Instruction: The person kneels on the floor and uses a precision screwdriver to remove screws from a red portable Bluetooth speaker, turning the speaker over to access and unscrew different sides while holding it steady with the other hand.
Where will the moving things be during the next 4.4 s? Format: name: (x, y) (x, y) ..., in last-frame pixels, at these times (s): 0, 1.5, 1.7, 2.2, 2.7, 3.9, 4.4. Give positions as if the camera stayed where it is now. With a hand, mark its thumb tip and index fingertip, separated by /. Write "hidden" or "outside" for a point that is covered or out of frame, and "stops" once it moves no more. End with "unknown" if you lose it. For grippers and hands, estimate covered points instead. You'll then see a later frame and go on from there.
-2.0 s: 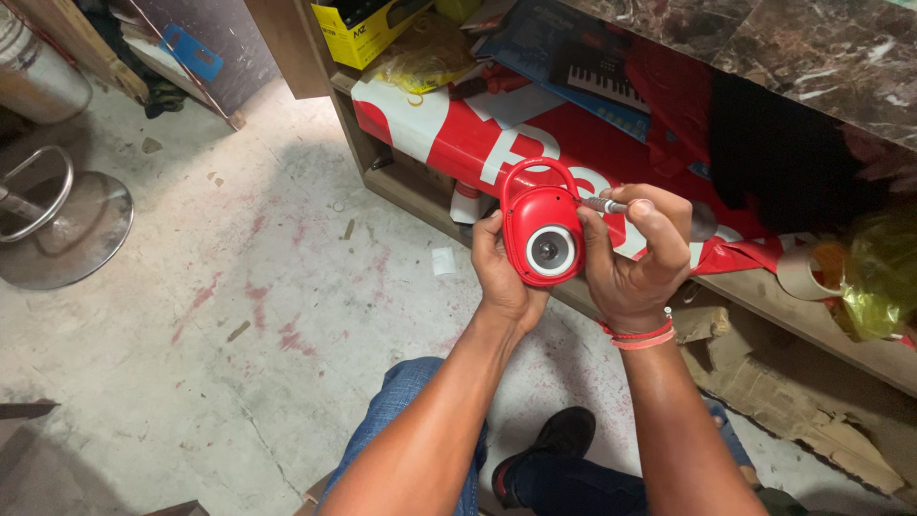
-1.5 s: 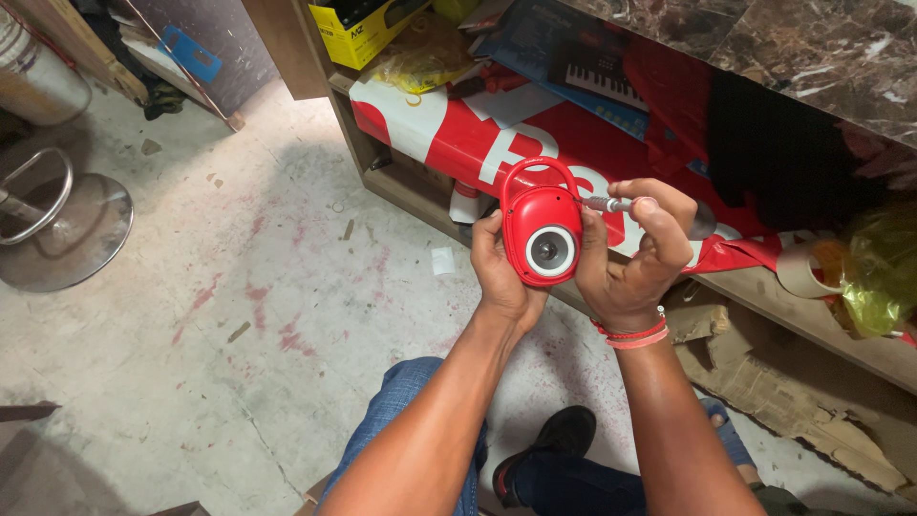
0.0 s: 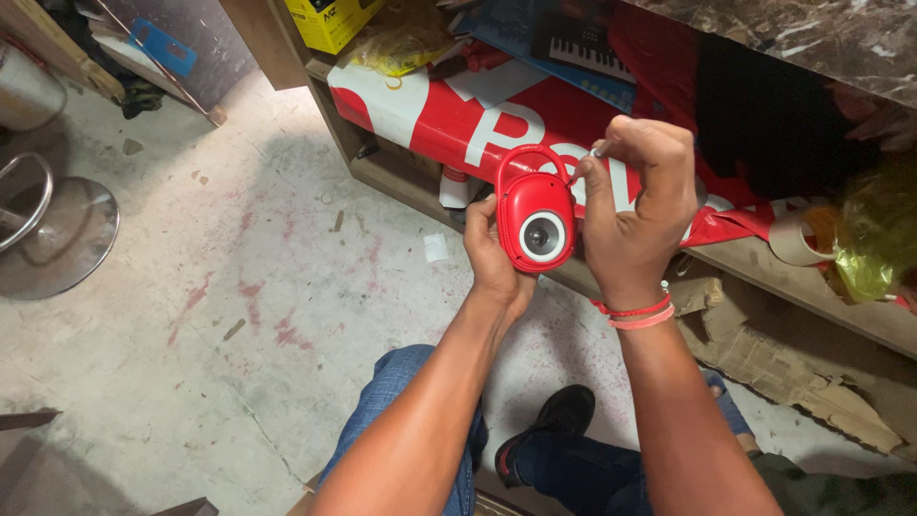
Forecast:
red portable Bluetooth speaker: (536, 216) (534, 214) (516, 207) (508, 206) stops
silver precision screwdriver with pink cap: (595, 155) (616, 153) (630, 154) (589, 175) (568, 202) (563, 191) (576, 187)
left hand: (489, 195)/(539, 179) (485, 191)/(546, 174) (471, 193)/(535, 170) (462, 194)/(524, 171) (454, 196)/(511, 167) (463, 196)/(512, 170) (462, 195)/(515, 169)
right hand: (590, 156)/(619, 132) (602, 159)/(662, 128) (610, 160)/(678, 120) (572, 186)/(620, 136) (567, 201)/(587, 193) (562, 201)/(577, 166) (566, 201)/(593, 163)

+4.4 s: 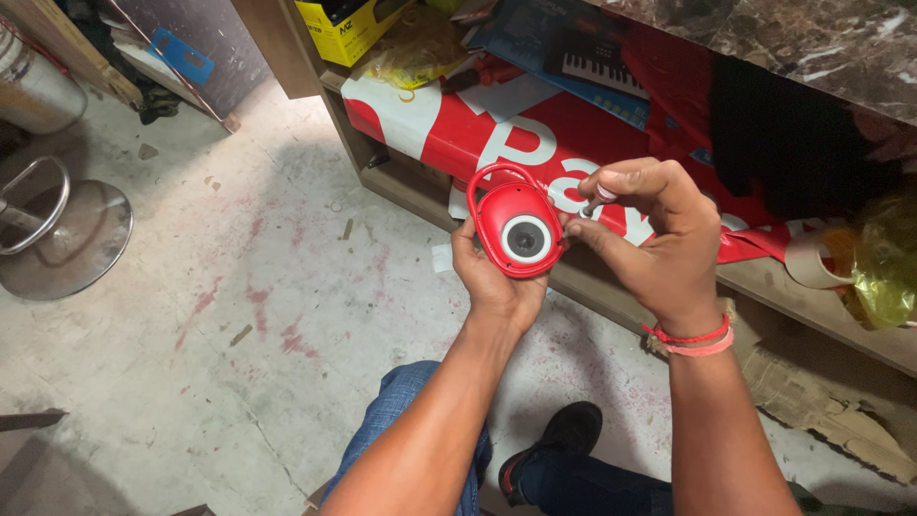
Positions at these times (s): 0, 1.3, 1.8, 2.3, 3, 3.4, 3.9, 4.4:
red portable Bluetooth speaker: (516, 225) (526, 218) (536, 223) (564, 240) stops
silver precision screwdriver with pink cap: (589, 209) (566, 218) (607, 191) (607, 188) (600, 196) (597, 197) (589, 190) (601, 183)
left hand: (472, 212)/(526, 187) (486, 206)/(532, 191) (493, 205)/(548, 189) (520, 210)/(571, 203) stops
right hand: (578, 223)/(606, 186) (557, 232)/(603, 182) (585, 203)/(657, 171) (592, 195)/(668, 170) (579, 202)/(659, 186) (576, 201)/(655, 192) (583, 195)/(645, 173) (585, 192)/(655, 169)

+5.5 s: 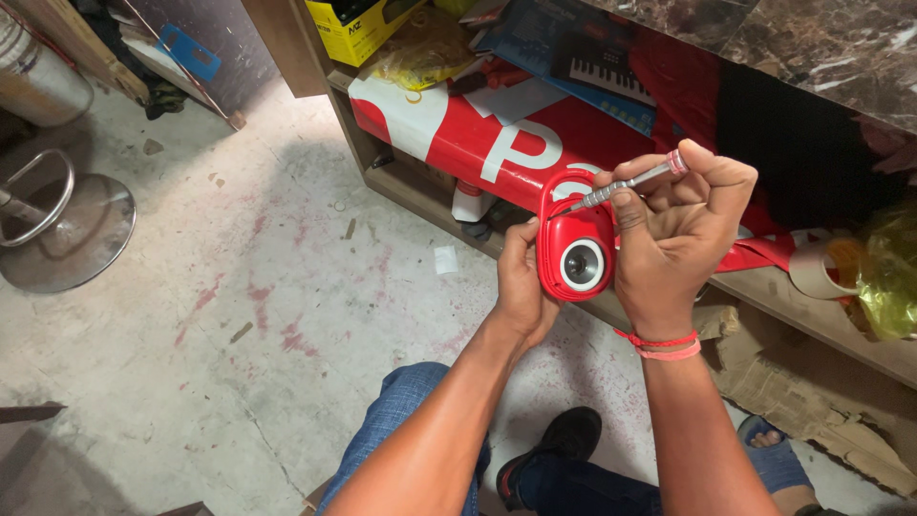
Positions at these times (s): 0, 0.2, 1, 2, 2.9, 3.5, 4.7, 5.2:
silver precision screwdriver with pink cap: (615, 189) (616, 190) (613, 191) (607, 189) (611, 190) (602, 184) (594, 195) (597, 196)
right hand: (614, 185)/(676, 163) (615, 186)/(677, 164) (613, 190)/(677, 168) (585, 200)/(662, 161) (591, 203)/(665, 161) (589, 193)/(653, 155) (588, 202)/(638, 173) (598, 204)/(650, 170)

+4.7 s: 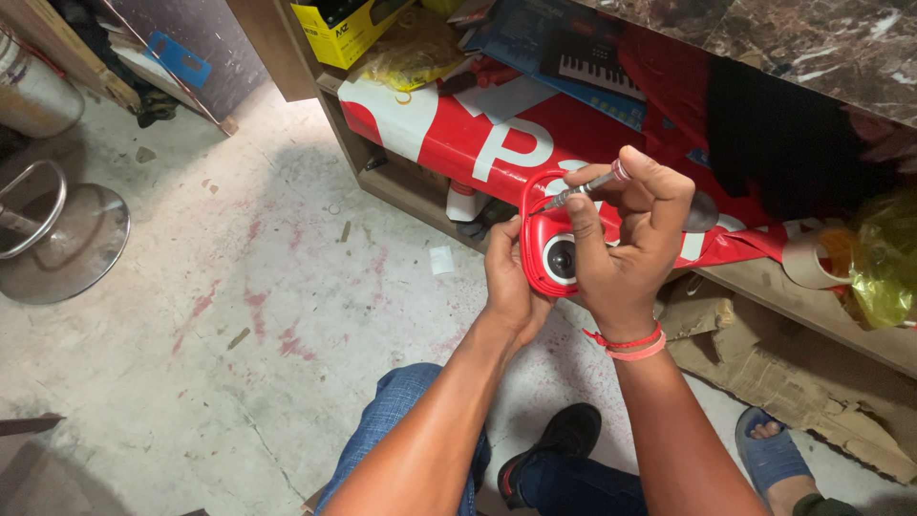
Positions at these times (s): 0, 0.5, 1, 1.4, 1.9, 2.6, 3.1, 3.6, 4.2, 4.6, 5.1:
silver precision screwdriver with pink cap: (579, 191) (582, 191) (584, 188) (581, 192) (582, 192) (583, 199) (606, 188) (711, 160) (668, 170) (644, 186) (613, 208)
left hand: (514, 216)/(568, 210) (518, 219)/(567, 215) (518, 217)/(567, 212) (516, 218)/(565, 211) (515, 217)/(566, 211) (517, 220)/(566, 213) (527, 218)/(574, 213) (531, 208)/(581, 204) (551, 219)/(573, 206) (549, 219)/(566, 202) (541, 217)/(551, 196)
right hand: (573, 198)/(622, 167) (584, 200)/(633, 165) (578, 199)/(634, 159) (563, 204)/(625, 166) (564, 207)/(627, 170) (568, 212)/(626, 175) (587, 192)/(661, 154) (682, 188)/(781, 141) (646, 179)/(739, 138) (615, 191)/(698, 165) (592, 207)/(663, 204)

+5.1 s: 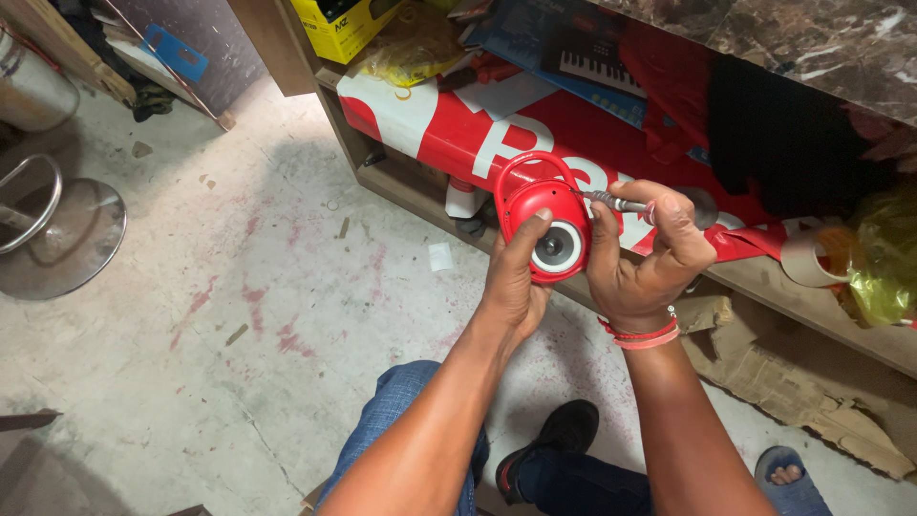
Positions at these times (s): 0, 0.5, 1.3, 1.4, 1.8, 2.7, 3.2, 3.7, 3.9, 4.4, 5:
red portable Bluetooth speaker: (545, 224) (541, 221) (547, 227) (549, 228) (558, 231) (580, 224) (557, 228) (575, 239) (577, 239) (592, 248) (585, 241)
silver precision screwdriver with pink cap: (616, 204) (634, 190) (645, 175) (645, 175) (632, 172) (672, 157) (672, 157) (682, 155) (689, 154) (700, 158) (688, 168)
left hand: (543, 213)/(553, 192) (544, 210)/(552, 184) (553, 218)/(562, 194) (558, 221)/(565, 197) (565, 230)/(571, 201) (539, 207)/(585, 189) (546, 212)/(547, 194) (572, 226)/(559, 194) (584, 235)/(567, 196) (604, 254)/(591, 205) (609, 258)/(588, 205)
right hand: (595, 202)/(668, 199) (617, 191)/(697, 186) (629, 177)/(702, 153) (630, 178)/(701, 149) (623, 180)/(672, 138) (649, 165)/(742, 102) (652, 166)/(740, 103) (660, 155)/(759, 97) (662, 156)/(766, 100) (669, 163)/(775, 119) (664, 176)/(761, 125)

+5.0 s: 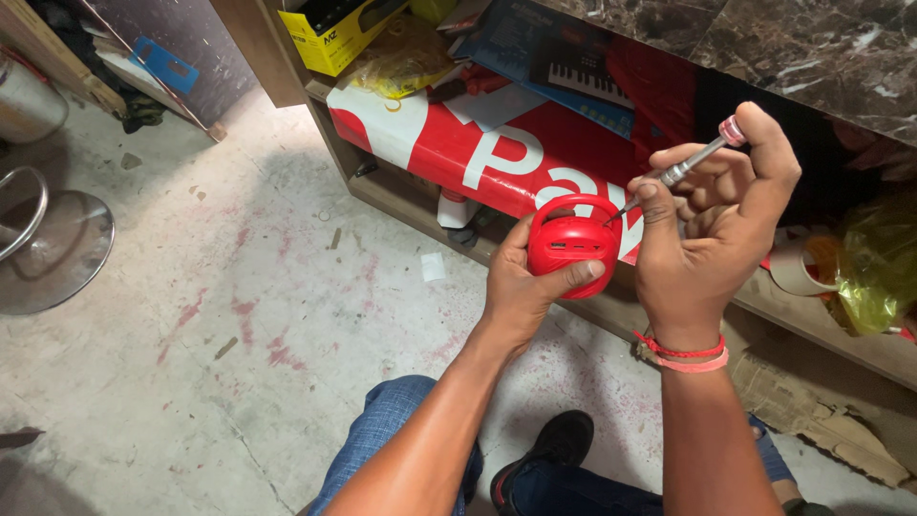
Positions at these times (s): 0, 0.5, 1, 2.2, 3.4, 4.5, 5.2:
silver precision screwdriver with pink cap: (672, 175) (661, 177) (657, 178) (656, 176) (650, 180) (646, 183) (632, 187)
right hand: (648, 183)/(741, 131) (638, 181)/(717, 130) (627, 177)/(716, 133) (630, 176)/(713, 132) (621, 182)/(708, 137) (621, 185)/(701, 138) (602, 187)/(682, 143)

